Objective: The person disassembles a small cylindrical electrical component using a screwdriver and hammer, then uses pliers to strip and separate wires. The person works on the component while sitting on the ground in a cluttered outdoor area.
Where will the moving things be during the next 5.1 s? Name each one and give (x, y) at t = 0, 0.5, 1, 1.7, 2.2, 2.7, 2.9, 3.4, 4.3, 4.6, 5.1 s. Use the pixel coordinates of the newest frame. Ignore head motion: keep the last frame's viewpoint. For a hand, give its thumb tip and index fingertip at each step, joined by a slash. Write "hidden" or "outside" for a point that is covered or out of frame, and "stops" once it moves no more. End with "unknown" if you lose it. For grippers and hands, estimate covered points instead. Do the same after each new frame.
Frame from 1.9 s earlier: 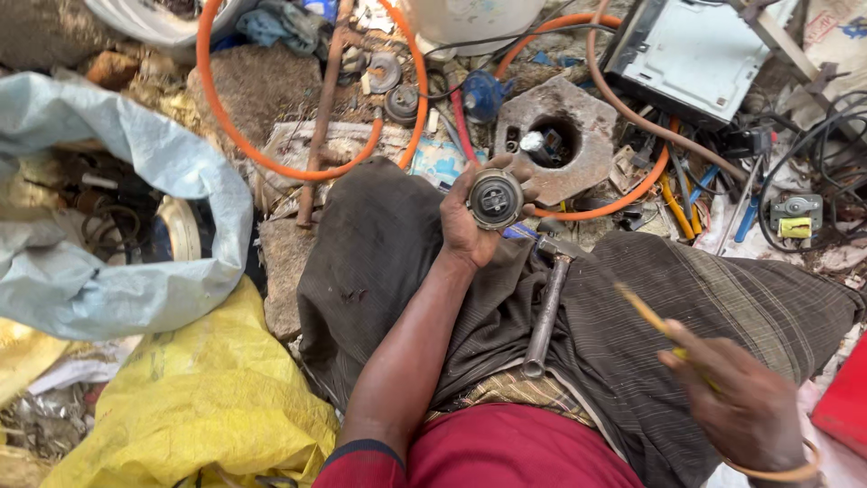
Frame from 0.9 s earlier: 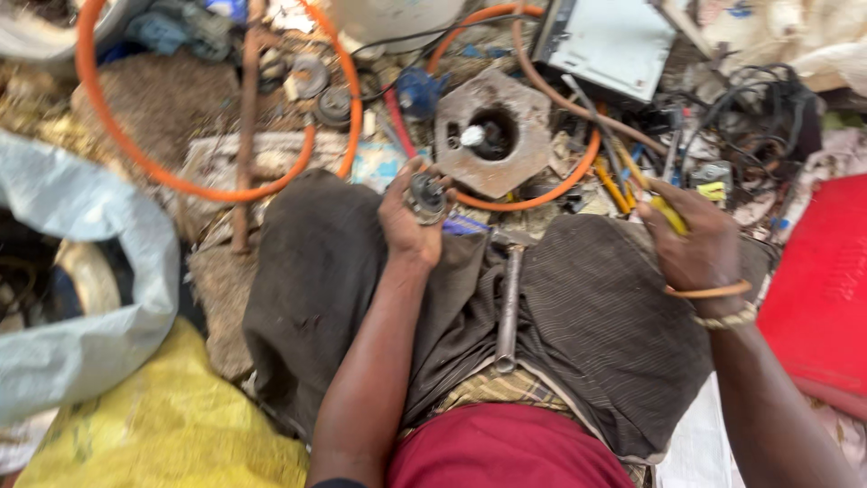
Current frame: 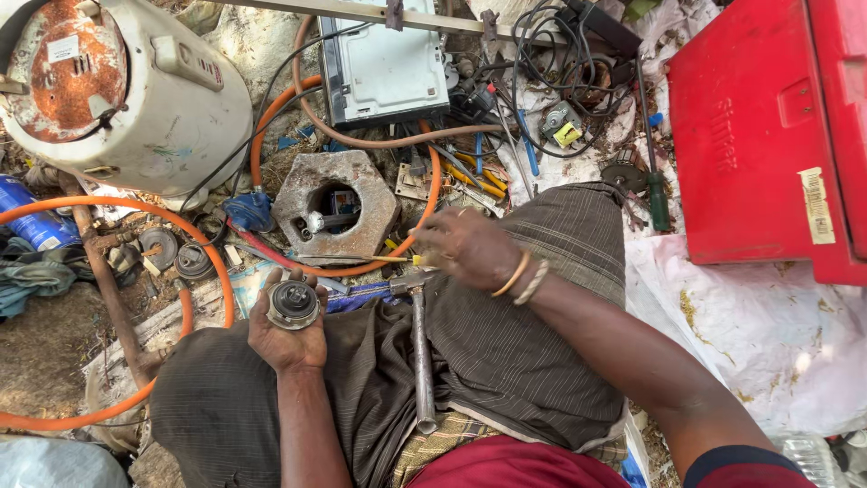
small round metal and black component: (293, 302) (301, 297) (305, 290) (314, 289) (327, 286) (327, 284) (328, 282) (325, 291) (332, 292) (321, 291) (328, 283)
long red-handled screwdriver: (523, 174) (523, 174) (575, 145) (424, 302) (480, 314) (442, 322) (449, 314) (442, 330) (390, 321) (421, 312) (388, 295)
left hand: (259, 295)/(278, 271) (269, 286)/(288, 264) (259, 287)/(295, 258) (273, 284)/(302, 260) (289, 276)/(315, 251) (299, 270)/(317, 247) (302, 269)/(318, 247) (314, 275)/(319, 259) (318, 277)/(325, 261) (313, 280)/(320, 263) (308, 269)/(319, 255)
right hand: (428, 259)/(416, 229) (510, 165)/(525, 159) (582, 105)/(589, 96) (463, 270)/(451, 250) (562, 361)/(539, 296) (546, 318)/(543, 283) (549, 313)/(545, 278) (525, 315)/(522, 301) (509, 293)/(470, 270) (516, 285)/(500, 266) (506, 259)/(474, 242)

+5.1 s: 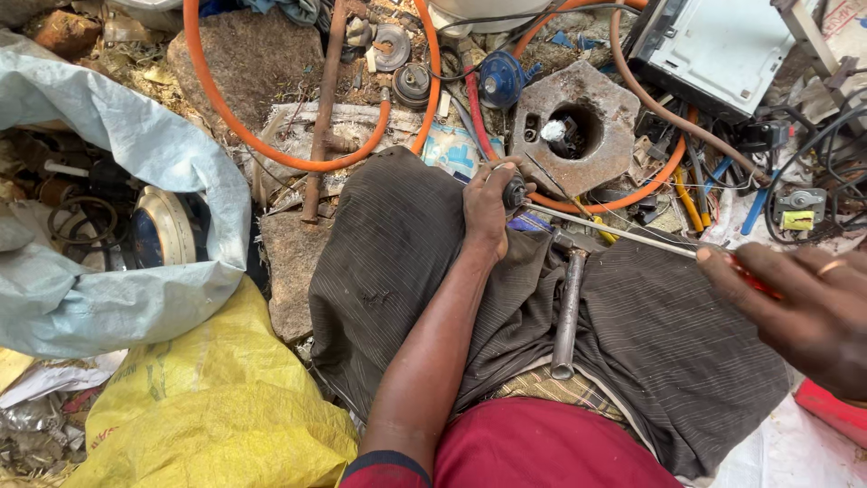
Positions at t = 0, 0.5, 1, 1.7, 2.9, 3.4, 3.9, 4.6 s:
small round metal and black component: (511, 191) (513, 186) (517, 184) (517, 189) (518, 184) (521, 186) (527, 184) hidden
long red-handled screwdriver: (664, 245) (686, 159) (683, 148) (677, 133) (682, 136) (541, 166) (545, 168) (369, 103)
right hand: (737, 289)/(717, 255) (664, 149)/(675, 133) (619, 155)/(643, 129) (605, 164)/(622, 134) (603, 162)/(617, 124) (533, 193)/(544, 191) (535, 198)/(539, 181) (396, 165)/(395, 121)

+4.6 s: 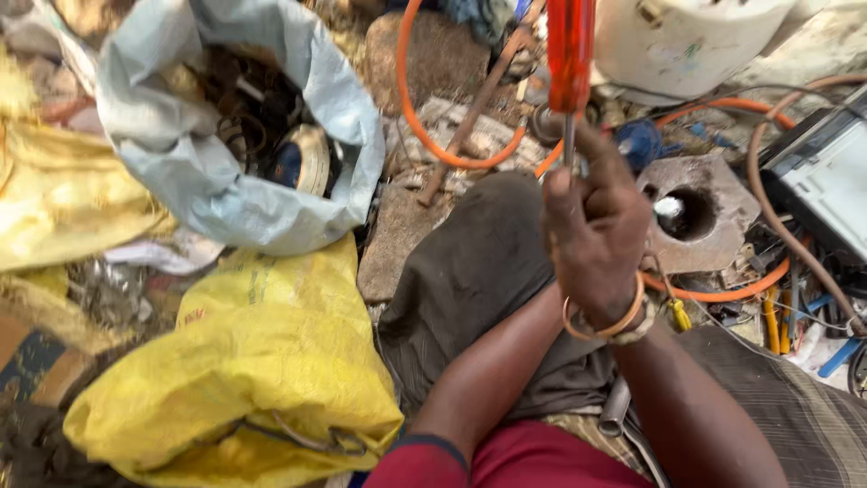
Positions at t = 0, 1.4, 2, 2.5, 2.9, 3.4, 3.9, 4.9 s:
small round metal and black component: hidden (619, 253) (617, 250) (621, 253) (620, 250) (619, 249) (608, 245) (592, 257)
long red-handled screwdriver: (569, 136) (807, 309) (764, 337) (740, 388) (732, 383) (756, 378) (741, 379) (742, 364)
left hand: (614, 213)/(627, 214) (618, 217)/(636, 223) (619, 218)/(634, 214) (632, 228)/(642, 217) (630, 226)/(641, 217) (634, 232)/(641, 219) (625, 240)/(631, 226) (612, 253)/(617, 243)
right hand: (573, 192)/(578, 156) (773, 326)/(770, 304) (769, 389)/(762, 348) (784, 462)/(798, 430) (774, 455)/(790, 427) (812, 458)/(815, 417) (814, 437)/(795, 417) (809, 452)/(788, 387)

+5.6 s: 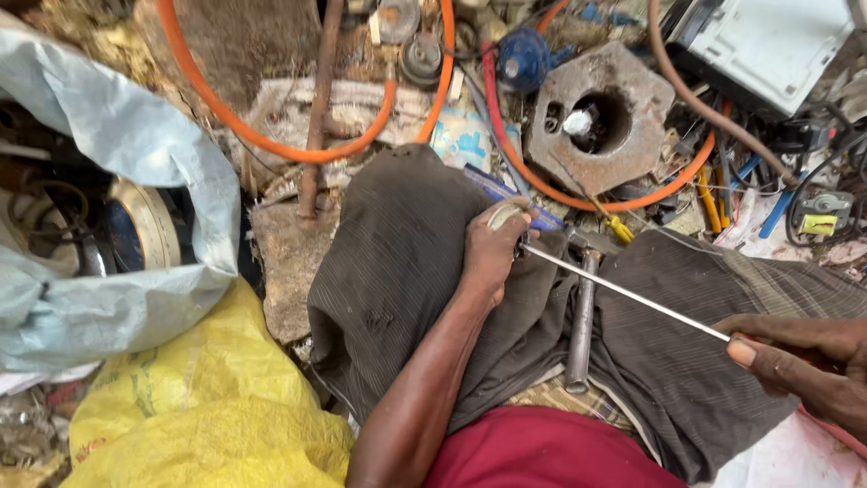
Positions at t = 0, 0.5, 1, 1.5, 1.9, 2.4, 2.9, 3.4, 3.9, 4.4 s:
small round metal and black component: (512, 228) (519, 223) (521, 221) (519, 220) (515, 217) (519, 214) stops
long red-handled screwdriver: (677, 316) (705, 296) (710, 283) (710, 291) (700, 282) (704, 258) (708, 264) (713, 264) (703, 277) (696, 262)
left hand: (525, 215)/(528, 199) (531, 212)/(538, 196) (534, 209)/(543, 195) (532, 205)/(539, 191) (528, 203)/(535, 190) (529, 199)/(534, 186) (533, 194)/(538, 180) (531, 194)/(537, 183) (529, 196)/(532, 182) (536, 194)/(539, 180)
right hand: (739, 351)/(729, 335) (759, 326)/(759, 280) (762, 313)/(762, 272) (767, 318)/(762, 268) (764, 320)/(734, 279) (778, 294)/(764, 240) (772, 290)/(766, 257) (759, 292)/(751, 253) (747, 293)/(743, 276) (790, 289)/(765, 240)

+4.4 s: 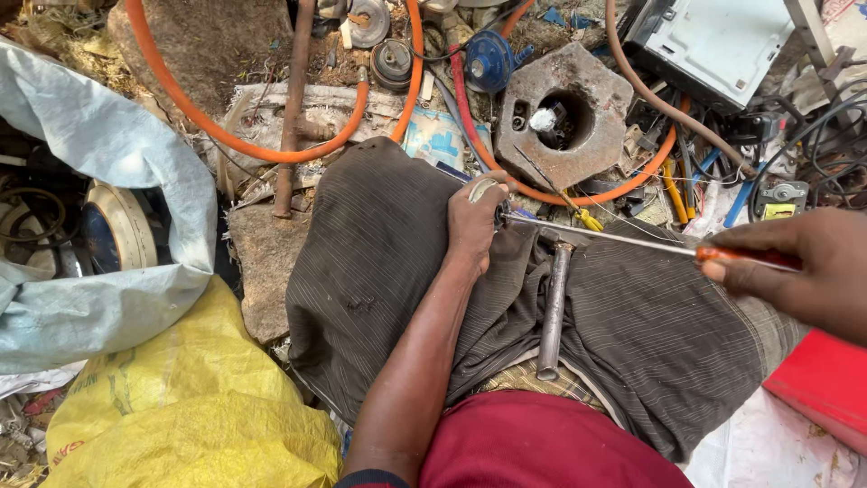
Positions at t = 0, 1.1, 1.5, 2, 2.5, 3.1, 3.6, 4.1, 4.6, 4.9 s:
small round metal and black component: (492, 202) (489, 166) (504, 170) (504, 180) (505, 188) (498, 179) (499, 175) (499, 179) (508, 185) (510, 183)
long red-handled screwdriver: (657, 247) (651, 195) (670, 197) (696, 214) (691, 203) (683, 183) (661, 101) (660, 94) (674, 142) (539, 185)
left hand: (506, 188)/(510, 175) (501, 150)/(504, 138) (507, 148)/(506, 140) (509, 155)/(505, 152) (510, 166)/(508, 161) (498, 155)/(500, 154) (490, 149)/(492, 148) (504, 150)/(494, 151) (510, 163)/(513, 155) (510, 161)/(513, 152)
right hand: (742, 267)/(717, 222) (708, 196)/(697, 179) (722, 222)/(733, 188) (763, 231)/(760, 217) (746, 217)/(734, 174) (812, 124)/(817, 82) (606, 109)/(620, 102) (597, 111)/(605, 100) (715, 186)/(761, 85) (756, 170)/(703, 92)

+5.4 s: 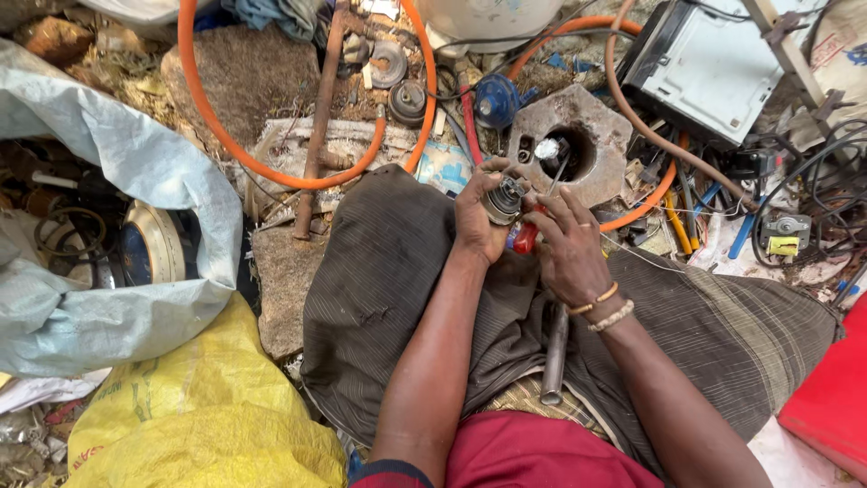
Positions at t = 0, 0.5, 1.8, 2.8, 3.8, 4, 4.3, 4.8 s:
small round metal and black component: (504, 199) (567, 181) (593, 190) stops
long red-handled screwdriver: (542, 206) (831, 252) (703, 169) (696, 167) (680, 173) (667, 167) (660, 172) (703, 183)
left hand: (496, 178)/(501, 163) (580, 203)/(561, 151) (589, 210)/(601, 183) (601, 215)/(605, 187) (601, 217)/(592, 173) stops
right hand: (541, 243)/(532, 214) outside (746, 174)/(849, 152) (743, 172)/(823, 142) (798, 136)/(773, 157) (814, 135)/(754, 175) (792, 170)/(743, 191) (755, 180)/(793, 156)

